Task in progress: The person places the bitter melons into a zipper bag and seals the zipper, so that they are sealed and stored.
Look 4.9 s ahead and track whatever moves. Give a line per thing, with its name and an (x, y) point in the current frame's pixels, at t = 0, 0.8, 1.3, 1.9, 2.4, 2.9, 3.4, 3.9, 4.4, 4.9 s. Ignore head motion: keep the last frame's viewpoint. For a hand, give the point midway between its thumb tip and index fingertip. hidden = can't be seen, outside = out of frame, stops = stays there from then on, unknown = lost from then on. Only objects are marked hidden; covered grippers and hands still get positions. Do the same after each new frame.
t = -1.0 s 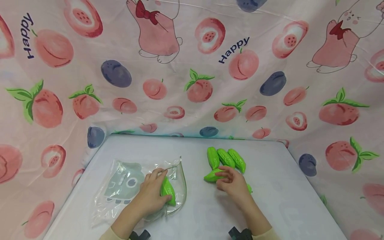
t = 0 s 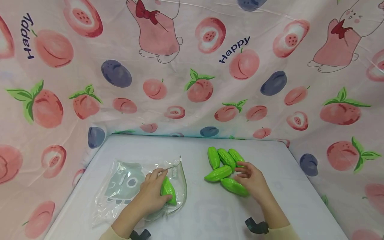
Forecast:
green bitter melon: (235, 187) (235, 187) (237, 189) (232, 191) (226, 193) (217, 192) (207, 192) (198, 191) (189, 189) (183, 187)
right hand: (236, 170) (235, 178) (237, 181) (232, 182) (226, 184) (219, 183) (210, 183) (200, 182) (191, 180) (185, 179)

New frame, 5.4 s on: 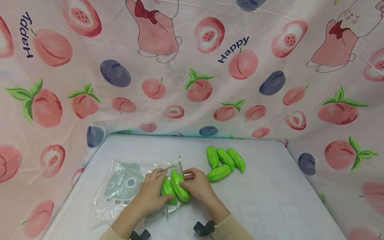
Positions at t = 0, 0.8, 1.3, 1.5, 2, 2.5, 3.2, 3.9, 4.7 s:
green bitter melon: (179, 186) (177, 186) (175, 187) (175, 186) (175, 187) (173, 185) (169, 185) (166, 182) (162, 182)
right hand: (182, 178) (181, 178) (181, 181) (182, 182) (181, 187) (180, 185) (180, 186) (176, 186) (174, 187)

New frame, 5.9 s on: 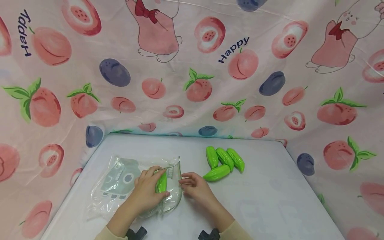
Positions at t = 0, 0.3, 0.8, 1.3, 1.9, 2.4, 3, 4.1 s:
right hand: (183, 182) (187, 180) (194, 179) (202, 178) (212, 175) (221, 173) (227, 171) (226, 169)

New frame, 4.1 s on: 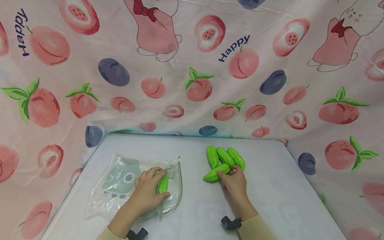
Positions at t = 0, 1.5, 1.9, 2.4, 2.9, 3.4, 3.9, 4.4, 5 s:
green bitter melon: (217, 173) (215, 173) (214, 174) (213, 176) (210, 178) (206, 179) (200, 181) (194, 182) (185, 184)
right hand: (226, 169) (222, 168) (220, 169) (219, 170) (215, 171) (211, 172) (205, 174) (200, 175) (190, 176)

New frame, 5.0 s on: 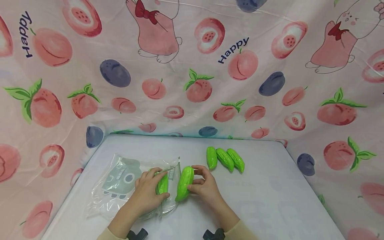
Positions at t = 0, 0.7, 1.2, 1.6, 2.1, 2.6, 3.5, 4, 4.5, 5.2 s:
green bitter melon: (185, 183) (179, 185) (175, 186) (173, 187) (173, 187) (171, 187) (167, 184) (164, 184) stops
green bitter melon: hidden hidden hidden hidden hidden (147, 172) (144, 174) (139, 179) (136, 180) (136, 181)
right hand: (190, 176) (184, 177) (180, 179) (179, 180) (179, 181) (178, 184) (179, 185) (176, 186) (174, 189) (178, 186)

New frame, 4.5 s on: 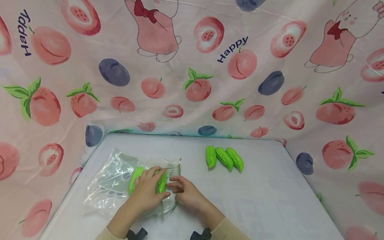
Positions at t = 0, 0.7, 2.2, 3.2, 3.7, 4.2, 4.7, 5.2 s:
right hand: (173, 188) (178, 185) (194, 177) (212, 172) (222, 167) (230, 162) (235, 158) (238, 154)

